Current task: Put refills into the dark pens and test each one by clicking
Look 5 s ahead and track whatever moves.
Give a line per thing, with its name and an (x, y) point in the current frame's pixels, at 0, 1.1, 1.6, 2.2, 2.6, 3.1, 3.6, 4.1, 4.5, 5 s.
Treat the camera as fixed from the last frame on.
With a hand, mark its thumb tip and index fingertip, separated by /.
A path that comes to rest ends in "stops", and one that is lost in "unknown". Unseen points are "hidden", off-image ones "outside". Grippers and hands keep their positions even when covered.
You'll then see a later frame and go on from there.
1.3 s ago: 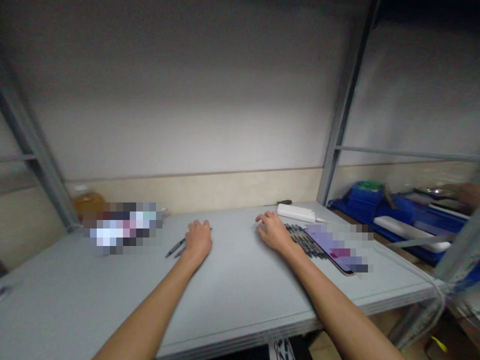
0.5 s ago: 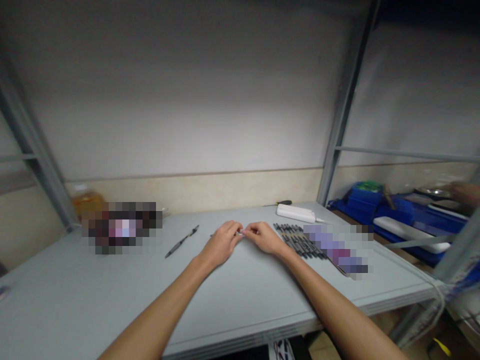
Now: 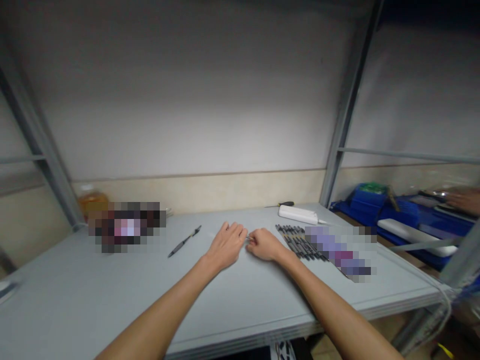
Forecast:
dark click pen: (245, 238) (247, 234) (242, 227) (235, 223) (231, 222) (232, 222) (228, 219) (223, 216) stops
thin pen refill: hidden hidden hidden hidden hidden (249, 218) (250, 215) (251, 211) (259, 211) (258, 211)
left hand: (238, 240)/(243, 239) (240, 231)/(241, 240) (236, 225)/(236, 228) (230, 220)/(228, 225) (228, 218)/(226, 222) (230, 218)/(228, 218) (224, 214)/(223, 229) (219, 211)/(216, 224) stops
right hand: (247, 244)/(251, 247) (253, 229)/(258, 234) (248, 230)/(255, 233) (252, 224)/(251, 226) (254, 220)/(252, 220) (255, 218)/(255, 217) (257, 216)/(256, 214) (264, 209)/(264, 209) stops

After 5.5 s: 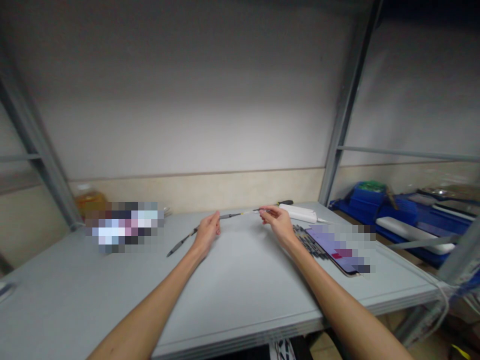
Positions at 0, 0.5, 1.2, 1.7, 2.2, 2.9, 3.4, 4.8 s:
dark click pen: (226, 216) (230, 220) (231, 220) (230, 218) (230, 218) (230, 218) (230, 220) (241, 223)
thin pen refill: (253, 211) (249, 216) (247, 219) hidden hidden hidden hidden hidden
left hand: (221, 211)/(217, 225) (225, 215)/(223, 229) (229, 221)/(227, 222) (228, 219)/(225, 219) (227, 218)/(224, 220) (227, 218)/(224, 219) (227, 219)/(224, 220) (229, 222)/(229, 222)
right hand: (259, 210)/(259, 209) (255, 215)/(253, 213) (253, 215)/(256, 226) (254, 213)/(253, 220) (253, 215)/(253, 219) (254, 214)/(252, 218) (254, 213)/(254, 227) (253, 220)/(255, 230)

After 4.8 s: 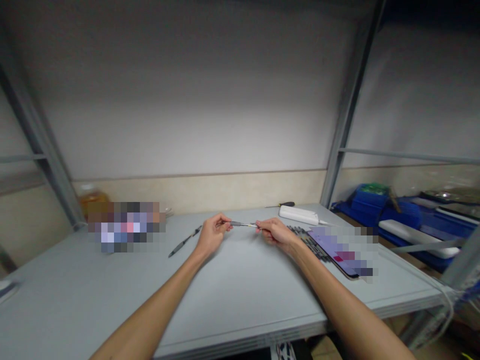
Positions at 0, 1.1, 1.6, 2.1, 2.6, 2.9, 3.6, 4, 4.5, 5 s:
dark click pen: (243, 224) (248, 227) (278, 233) (277, 232) (277, 236) (273, 234) (284, 239) stops
dark click pen: (185, 241) (185, 241) (185, 241) (185, 241) (185, 241) (185, 241) (185, 241) (185, 241) (193, 240) (242, 238)
left hand: (231, 223)/(231, 223) (245, 236)/(246, 234) (247, 244)/(247, 242) (239, 241)/(238, 248) (235, 240)/(235, 246) (235, 240)/(235, 246) (234, 239)/(234, 245) (228, 235)/(230, 234) (201, 233)/(207, 228) (242, 236)/(248, 231)
right hand: (255, 221)/(257, 231) (261, 210)/(260, 216) (281, 207)/(286, 219) (281, 204)/(285, 218) (279, 206)/(284, 218) (265, 212)/(262, 213) (278, 229)/(273, 228) (275, 230)/(272, 226) (261, 231)/(258, 225) (247, 240)/(246, 238)

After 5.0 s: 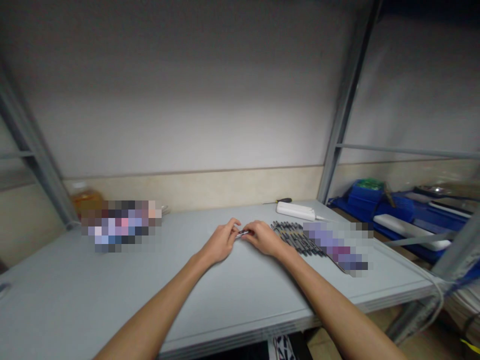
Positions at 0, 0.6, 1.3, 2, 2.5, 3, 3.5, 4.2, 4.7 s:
dark click pen: (239, 235) (242, 229) (242, 235) (244, 230) (245, 227) (242, 228) (232, 222) (228, 218) (223, 219)
left hand: (239, 232)/(245, 227) (233, 228)/(236, 231) (237, 231)/(230, 244) (235, 224)/(232, 239) (237, 227)/(238, 229) (235, 222)/(235, 229) (227, 218)/(223, 222) (223, 213)/(221, 225) (218, 211)/(214, 226)
right hand: (243, 236)/(242, 235) (247, 237)/(246, 237) (247, 227)/(249, 230) (252, 227)/(255, 229) (253, 228)/(255, 230) (251, 230)/(256, 234) (247, 225)/(248, 226) (251, 217)/(250, 214) (251, 217)/(251, 213)

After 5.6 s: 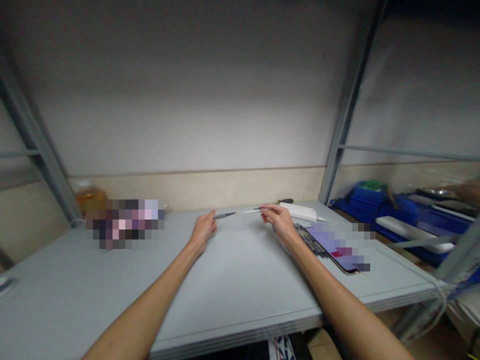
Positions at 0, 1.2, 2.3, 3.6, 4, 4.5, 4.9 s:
dark click pen: (221, 216) (230, 218) (233, 219) (242, 219) (267, 225) (272, 218) (271, 221)
thin pen refill: (257, 210) (248, 219) (246, 218) hidden hidden hidden hidden
left hand: (217, 210)/(212, 223) (226, 215)/(223, 219) (229, 218)/(223, 221) (231, 218)/(232, 219) (244, 232)/(245, 228) (236, 232)/(237, 238) (235, 235)/(236, 241)
right hand: (261, 210)/(260, 209) (252, 217)/(251, 219) (251, 217)/(253, 226) (253, 216)/(255, 224) (275, 199)/(273, 205) (273, 192)/(276, 203) (270, 193)/(275, 205)

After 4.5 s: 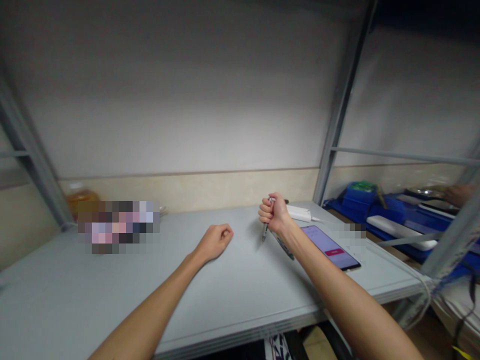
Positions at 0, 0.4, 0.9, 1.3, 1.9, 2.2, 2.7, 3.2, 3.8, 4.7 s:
dark click pen: (268, 219) (266, 222) (266, 225) (263, 230) (273, 234) (272, 233) (272, 233) (272, 233) (272, 233) hidden
bunch of dark pens: (289, 248) (289, 248) (289, 248) (289, 248) (289, 248) (289, 248) (289, 248) (289, 248) (300, 241) (297, 242)
right hand: (268, 193)/(272, 204) (265, 195)/(270, 206) (260, 193)/(263, 207) (256, 223)/(252, 220) (264, 229)/(274, 215) (262, 225)/(274, 215) (260, 226)/(271, 219) stops

